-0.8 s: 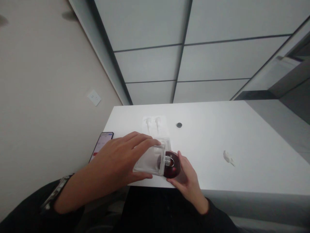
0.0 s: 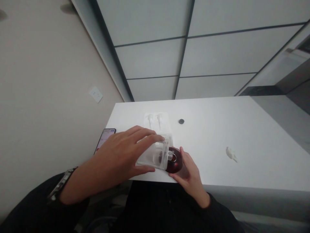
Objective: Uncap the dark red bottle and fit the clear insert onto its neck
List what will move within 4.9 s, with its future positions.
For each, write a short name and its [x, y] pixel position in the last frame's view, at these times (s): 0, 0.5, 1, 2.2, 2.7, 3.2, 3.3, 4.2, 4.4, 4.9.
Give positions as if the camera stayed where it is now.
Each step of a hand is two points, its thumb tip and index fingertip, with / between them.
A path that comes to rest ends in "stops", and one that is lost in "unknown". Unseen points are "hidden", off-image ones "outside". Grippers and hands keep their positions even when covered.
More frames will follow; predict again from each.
clear square bottle: [154, 155] [155, 154] [155, 154] [158, 154] [159, 153] [161, 155] [161, 155] [168, 158] [169, 159] [171, 159]
left hand: [149, 163]/[161, 143] [149, 162]/[162, 142] [149, 161]/[163, 143] [149, 160]/[166, 143] [151, 158]/[167, 142] [151, 157]/[169, 144] [151, 157]/[170, 143] [154, 152]/[173, 146] [155, 152]/[174, 148] [157, 158]/[177, 153]

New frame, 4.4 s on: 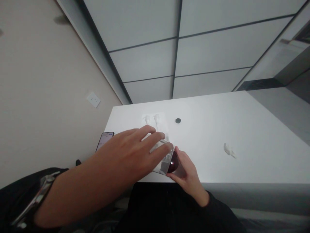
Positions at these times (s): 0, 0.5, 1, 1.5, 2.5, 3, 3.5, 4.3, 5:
clear square bottle: [161, 159] [163, 159] [165, 158] [167, 158] [172, 163] [176, 163] [177, 162] [150, 158] [134, 158]
left hand: [148, 154]/[166, 148] [151, 159]/[169, 153] [159, 169]/[172, 160] [161, 169]/[176, 160] [161, 160]/[185, 155] [167, 159]/[189, 156] [171, 158]/[188, 156] [157, 177]/[156, 146] [142, 182]/[127, 142]

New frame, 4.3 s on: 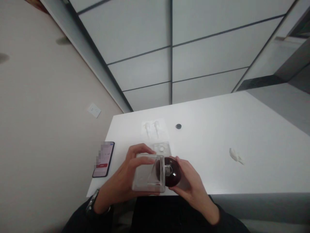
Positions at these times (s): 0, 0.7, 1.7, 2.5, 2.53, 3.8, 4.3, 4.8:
dark red bottle: [171, 172] [171, 172] [175, 173] [177, 176] stops
clear square bottle: [149, 173] [134, 172] [155, 174] [163, 175] [163, 175] [171, 174] [174, 175] [168, 172]
left hand: [158, 195]/[154, 161] [141, 201]/[125, 156] [159, 193]/[155, 154] [166, 193]/[178, 151] [166, 193]/[179, 152] [173, 186]/[188, 154] [175, 186]/[191, 155] [169, 189]/[183, 151]

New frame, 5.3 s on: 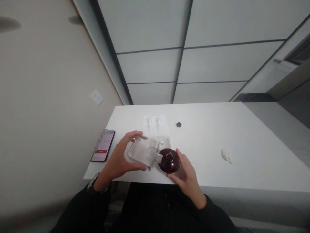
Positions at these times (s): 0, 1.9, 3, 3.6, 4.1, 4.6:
dark red bottle: [170, 161] [191, 165] [196, 154] [191, 152] [169, 156] [166, 159]
clear square bottle: [143, 152] [138, 141] [138, 141] [138, 141] [138, 141] hidden
clear square bottle: [163, 144] [163, 144] [163, 144] [162, 154] [146, 158] [141, 155]
left hand: [149, 169]/[142, 134] [144, 154]/[132, 129] [167, 152]/[160, 133] [165, 162]/[157, 145] [145, 168]/[139, 144] [144, 165]/[144, 140]
right hand: [166, 173]/[175, 149] [179, 169]/[192, 156] [186, 157]/[203, 147] [182, 158]/[197, 145] [164, 167]/[174, 149] [162, 171]/[171, 148]

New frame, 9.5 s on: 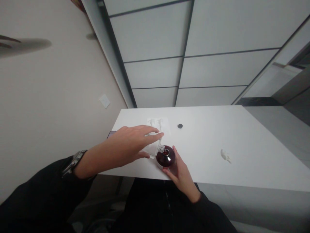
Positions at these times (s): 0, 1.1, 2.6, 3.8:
clear square bottle: [150, 146] [151, 146] [154, 146] [156, 146]

